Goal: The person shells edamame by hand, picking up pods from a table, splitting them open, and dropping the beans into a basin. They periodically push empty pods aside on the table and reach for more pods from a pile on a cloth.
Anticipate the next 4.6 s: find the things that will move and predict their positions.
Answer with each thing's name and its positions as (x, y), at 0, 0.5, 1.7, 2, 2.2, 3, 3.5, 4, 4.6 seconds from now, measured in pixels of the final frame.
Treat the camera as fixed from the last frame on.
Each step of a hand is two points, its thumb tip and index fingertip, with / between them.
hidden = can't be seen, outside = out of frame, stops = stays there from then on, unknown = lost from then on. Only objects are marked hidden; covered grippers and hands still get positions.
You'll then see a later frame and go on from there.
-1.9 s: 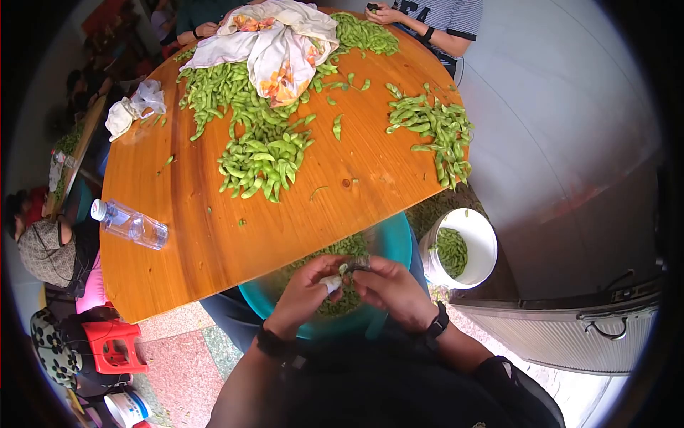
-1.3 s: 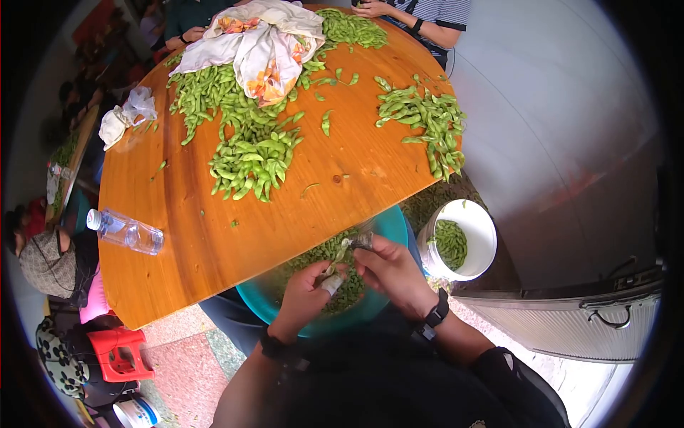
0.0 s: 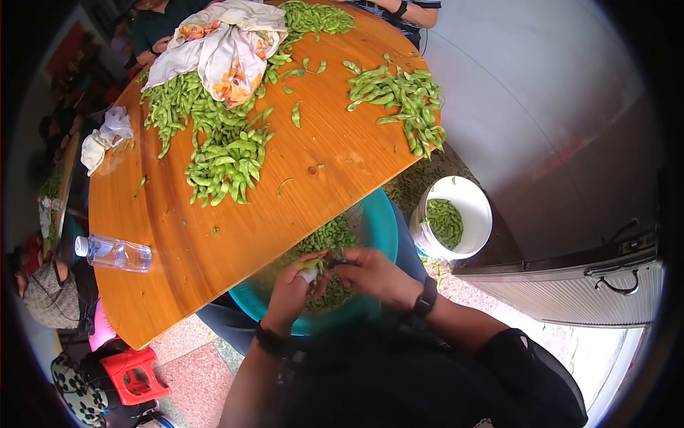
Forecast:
small dark metal shelling tool: (337, 259) (340, 260) (340, 261) (341, 263) (338, 262) (338, 261) (339, 266) (445, 222) (369, 231)
handful of green edamame pods: (318, 265) (327, 265) (325, 264) (330, 265) (324, 267) (323, 267) (326, 272) (433, 219) hidden
left hand: (315, 270)/(326, 252) (318, 272)/(331, 254) (320, 276)/(326, 251) (323, 276)/(329, 255) (324, 275)/(325, 254) (314, 273)/(320, 258) (318, 278)/(319, 262) (309, 285)/(313, 275) (243, 218)/(241, 201)
right hand: (335, 270)/(333, 276) (337, 271)/(333, 268) (338, 271)/(345, 279) (340, 273)/(346, 284) (339, 272)/(346, 284) (336, 272)/(329, 276) (333, 278)/(331, 282) (442, 232)/(440, 225) (372, 241)/(374, 243)

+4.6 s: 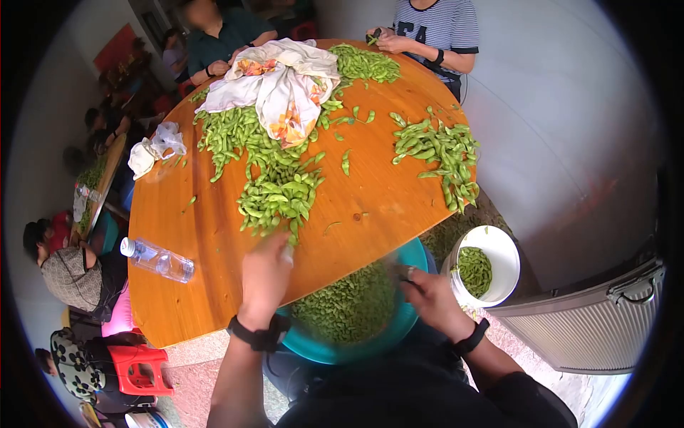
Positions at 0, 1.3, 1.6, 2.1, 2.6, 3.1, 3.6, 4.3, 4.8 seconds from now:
small dark metal shelling tool: (402, 276) (369, 303) (367, 300) (364, 306) (399, 287) (378, 299) (378, 302) (374, 299) (373, 304)
handful of green edamame pods: hidden (353, 306) (352, 300) (351, 307) (334, 309) (360, 305) (363, 304) (356, 298) (356, 305)
left hand: (291, 252)/(291, 236) (341, 309)/(352, 293) (340, 312)/(351, 288) (345, 314)/(352, 298) (323, 302)/(335, 301) (351, 311)/(361, 306) (349, 321)/(355, 284) (350, 310)/(361, 285) (349, 315)/(354, 285)
right hand: (403, 285)/(406, 287) (365, 307)/(366, 311) (361, 311)/(364, 318) (358, 316)/(355, 318) (389, 297)/(385, 298) (371, 305)/(370, 299) (366, 308)/(376, 311) (364, 306)/(371, 306) (360, 313)/(375, 316)

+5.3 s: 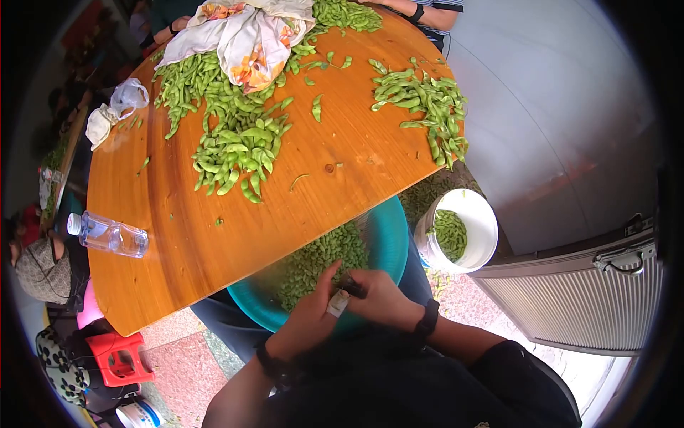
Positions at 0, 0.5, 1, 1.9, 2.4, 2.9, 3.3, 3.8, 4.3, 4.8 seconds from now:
small dark metal shelling tool: (353, 287) (354, 281) (360, 274) (449, 226) (491, 217) (358, 262) (355, 271) (346, 273) (336, 275) (339, 272)
handful of green edamame pods: (339, 281) (340, 292) (344, 279) (430, 225) hidden hidden hidden hidden hidden hidden
handful of green edamame pods: hidden hidden hidden hidden (230, 179) (334, 261) (335, 272) (332, 278) (320, 275) (324, 276)
left hand: (342, 296)/(336, 264) (334, 292)/(347, 271) (331, 288)/(339, 279) (309, 289)/(318, 275) (244, 207)/(249, 190) (324, 286)/(334, 245) (327, 286)/(330, 257) (327, 288)/(330, 263) (312, 282)/(323, 266) (316, 288)/(323, 261)
right hand: (342, 298)/(351, 295) (345, 290)/(343, 287) (352, 281)/(362, 278) (439, 231)/(440, 229) (484, 226)/(484, 216) (363, 277)/(368, 291) (353, 282)/(351, 289) (343, 285)/(339, 288) (336, 285)/(329, 286) (336, 283)/(336, 292)

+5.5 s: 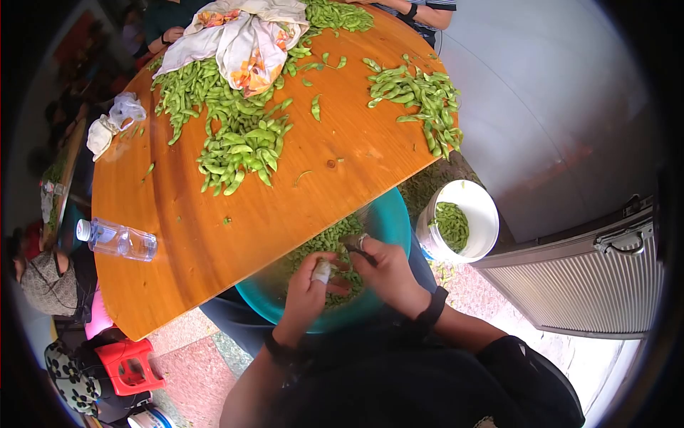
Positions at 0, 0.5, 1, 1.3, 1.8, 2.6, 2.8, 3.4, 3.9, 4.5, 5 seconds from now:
small dark metal shelling tool: (359, 250) (353, 262) (343, 268) (342, 274) (366, 259) (369, 258) (376, 249) (345, 259) (361, 249) (360, 259) (374, 257)
handful of green edamame pods: (338, 263) (335, 266) (326, 275) (321, 279) (324, 276) (351, 262) (335, 273) (326, 263) (344, 262) (348, 272) (358, 263)
left hand: (322, 265)/(330, 258) (327, 273)/(326, 267) (322, 273)/(320, 273) (321, 283)/(323, 274) (317, 270)/(328, 267) (339, 266)/(350, 255) (326, 262)/(341, 257) (307, 254)/(347, 250) (337, 271)/(349, 278) (339, 278)/(350, 279) (354, 279)/(364, 277)
right hand: (357, 252)/(349, 249) (352, 269)/(347, 270) (342, 279)/(350, 289) (340, 286)/(336, 290) (362, 271)/(363, 278) (357, 264)/(372, 262) (363, 256)/(372, 256) (338, 271)/(334, 255) (341, 261)/(347, 264) (348, 267)/(349, 273) (356, 265)/(363, 271)

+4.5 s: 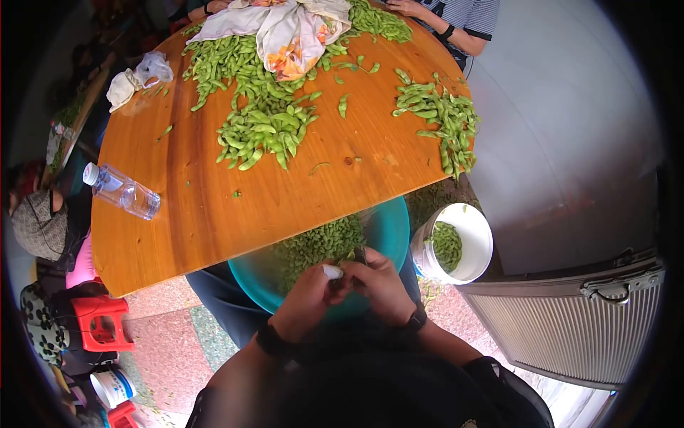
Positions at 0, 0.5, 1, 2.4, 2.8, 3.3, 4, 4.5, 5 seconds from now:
small dark metal shelling tool: (359, 256) (372, 257) (378, 258) (478, 229) (371, 270) (384, 243) (378, 241) (367, 211) (354, 243)
handful of green edamame pods: (345, 266) (356, 260) (358, 255) (341, 269) (346, 267) hidden hidden hidden hidden
handful of green edamame pods: hidden hidden hidden hidden hidden (263, 147) (294, 131) (336, 191) (337, 241)
left hand: (336, 271)/(346, 274) (349, 275)/(359, 274) (355, 273)/(357, 237) (310, 242)/(352, 250) (304, 235)/(356, 242) (287, 172)/(286, 162) (306, 147)/(303, 140) (323, 199)/(338, 183) (325, 253)/(343, 224)
right hand: (346, 262)/(346, 268) (354, 261)/(360, 268) (362, 264)/(374, 268) (470, 226)/(475, 228) (366, 272)/(372, 261) (383, 258)/(382, 250) (377, 253)/(381, 255) (369, 228)/(362, 231) (353, 257)/(357, 272)

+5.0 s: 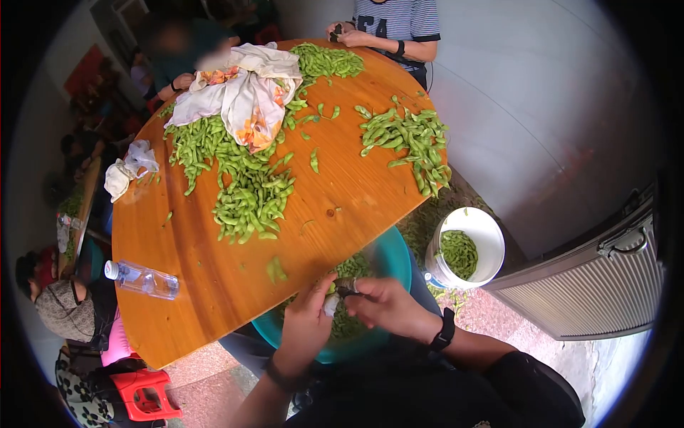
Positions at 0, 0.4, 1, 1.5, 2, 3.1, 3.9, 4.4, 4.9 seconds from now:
small dark metal shelling tool: (346, 288) (348, 295) (373, 276) (359, 294) (363, 295) (364, 296) (355, 302) (359, 290) (364, 294)
handful of green edamame pods: (331, 289) (337, 298) (322, 305) (347, 298) (334, 296) (348, 301) stops
left hand: (326, 301)/(334, 273) (326, 309)/(335, 285) (314, 296)/(322, 294) (343, 306)/(344, 299) (320, 297)/(322, 297) (345, 301)/(346, 301) (340, 299)/(342, 298) (339, 309)/(345, 303) (317, 293)/(354, 288)
right hand: (348, 300)/(354, 312) (346, 304)/(349, 311) (370, 285)/(368, 285) (361, 302)/(362, 305) (367, 300)/(372, 308) (353, 302)/(359, 297) (349, 309)/(360, 304) (350, 301)/(357, 305) (356, 299)/(365, 293)

